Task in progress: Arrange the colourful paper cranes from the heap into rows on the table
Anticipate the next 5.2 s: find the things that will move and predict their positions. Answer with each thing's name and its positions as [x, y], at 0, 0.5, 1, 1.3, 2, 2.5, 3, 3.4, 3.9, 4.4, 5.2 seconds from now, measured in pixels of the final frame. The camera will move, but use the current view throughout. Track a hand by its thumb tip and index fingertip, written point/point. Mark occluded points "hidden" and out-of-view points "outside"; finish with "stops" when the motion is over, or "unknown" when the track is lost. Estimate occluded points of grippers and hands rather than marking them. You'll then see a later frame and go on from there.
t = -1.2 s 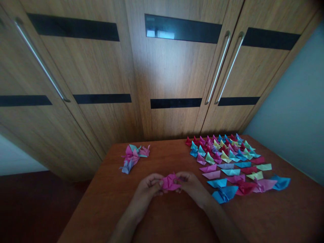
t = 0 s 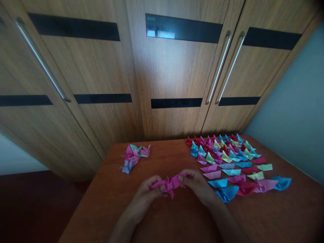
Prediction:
magenta paper crane: [170, 185] [166, 181] [163, 176] [163, 175] [184, 174] outside [302, 179] [299, 178] [299, 178] stops
left hand: [166, 187]/[164, 191] [164, 182]/[165, 185] [163, 178]/[161, 180] [164, 177]/[163, 180] [175, 189]/[174, 189] [178, 191]/[178, 194] [176, 187]/[177, 191] [174, 188]/[176, 192] [174, 187]/[175, 192] [169, 183]/[171, 186] [136, 155]/[129, 149]
right hand: [178, 178]/[178, 183] [179, 172]/[181, 179] [183, 166]/[181, 172] [168, 185]/[167, 183] [192, 178]/[189, 178] outside [304, 186]/[305, 185] [298, 184]/[300, 182] [300, 185]/[302, 185] unknown

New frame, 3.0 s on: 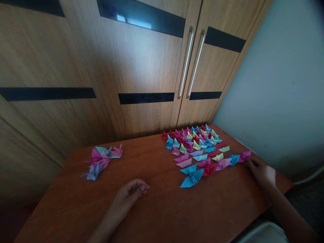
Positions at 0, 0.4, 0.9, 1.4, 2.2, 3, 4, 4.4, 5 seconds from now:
lavender paper crane: [93, 173] [93, 173] [93, 173] [93, 173] [99, 171] [123, 185] [141, 179] [139, 181] [139, 183]
light pink paper crane: [102, 163] [102, 163] [102, 163] [102, 163] [103, 164] [130, 165] stops
heap of pink and mint paper cranes: [105, 153] [105, 153] [105, 153] [105, 153] [105, 155] [126, 153] stops
left hand: [146, 185]/[148, 189] [146, 186]/[148, 190] [146, 185]/[148, 189] [140, 182]/[142, 185] [102, 160]/[94, 154] [114, 178]/[114, 172] [132, 181]/[132, 188] [134, 187]/[138, 179] [136, 187]/[137, 186]

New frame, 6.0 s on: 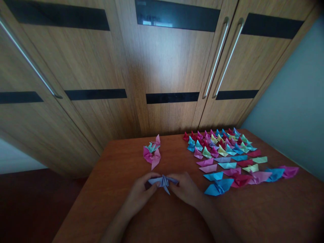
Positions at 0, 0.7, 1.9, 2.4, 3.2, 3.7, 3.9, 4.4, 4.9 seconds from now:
lavender paper crane: [164, 182] [163, 184] [163, 184] [162, 184] [163, 183] [163, 178] [162, 178] [162, 175] [161, 172]
left hand: [159, 184]/[163, 179] [160, 188]/[165, 184] [158, 184]/[159, 189] [156, 183]/[157, 189] [162, 184]/[163, 189] [157, 181]/[157, 185] [154, 180]/[153, 185] [149, 177]/[147, 185] [147, 176]/[146, 180]
right hand: [169, 183]/[165, 188] [168, 185]/[163, 191] [169, 181]/[168, 187] [172, 180]/[171, 183] [166, 183]/[165, 186] [173, 174]/[173, 176] [175, 173]/[176, 177] [176, 170]/[176, 176] [178, 167]/[179, 170]

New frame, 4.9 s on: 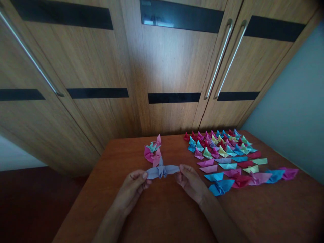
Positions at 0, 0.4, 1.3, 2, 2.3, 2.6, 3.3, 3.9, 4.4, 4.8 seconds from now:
lavender paper crane: [163, 171] [162, 170] [162, 170] [165, 172] [165, 172] [164, 173] [163, 178] [165, 178] [165, 181] [165, 176]
left hand: [149, 175]/[148, 179] [150, 171]/[150, 177] [149, 172]/[151, 176] [158, 176]/[158, 183] [158, 176]/[159, 181] [160, 177]/[162, 180] [160, 177]/[161, 183] [159, 181]/[162, 185] [158, 185]/[159, 189] [159, 179]/[162, 183]
right hand: [180, 167]/[181, 170] [181, 164]/[181, 171] [179, 164]/[179, 168] [170, 174]/[171, 179] [170, 176]/[170, 181] [168, 178]/[169, 182] [170, 174]/[165, 172] [175, 167]/[167, 176] [175, 170]/[170, 176] [177, 165]/[171, 172]

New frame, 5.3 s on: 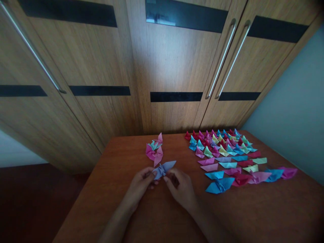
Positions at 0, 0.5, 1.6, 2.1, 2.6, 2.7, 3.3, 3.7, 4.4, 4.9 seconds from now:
lavender paper crane: [163, 169] [165, 170] [238, 206] [279, 204] [301, 186] [303, 185] [301, 184] stops
left hand: [159, 172]/[160, 175] [162, 175]/[162, 181] [163, 177]/[165, 182] [163, 176]/[164, 180] [165, 175]/[164, 179] [165, 175]/[164, 179] [165, 175]/[164, 179] [165, 175]/[164, 179] [164, 176]/[164, 178] [153, 167]/[154, 168]
right hand: [168, 178]/[167, 178] [172, 176]/[169, 177] [243, 215]/[242, 210] [282, 213]/[283, 208] [306, 195]/[308, 193] [305, 193]/[308, 191] [303, 192]/[307, 189] [302, 190]/[304, 188] [314, 195]/[316, 194] [220, 174]/[216, 169]

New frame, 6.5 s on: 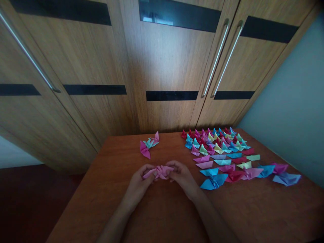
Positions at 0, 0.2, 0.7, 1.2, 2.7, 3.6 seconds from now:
left hand: [158, 172]/[159, 172] [159, 176]/[160, 177] [159, 178]/[160, 183] [158, 177]/[158, 182] [159, 175]/[160, 180] [158, 174]/[161, 178]
right hand: [166, 172]/[166, 168] [166, 174]/[163, 176] [168, 174]/[167, 178] [168, 172]/[167, 177] [164, 171]/[161, 169] [170, 168]/[167, 171]

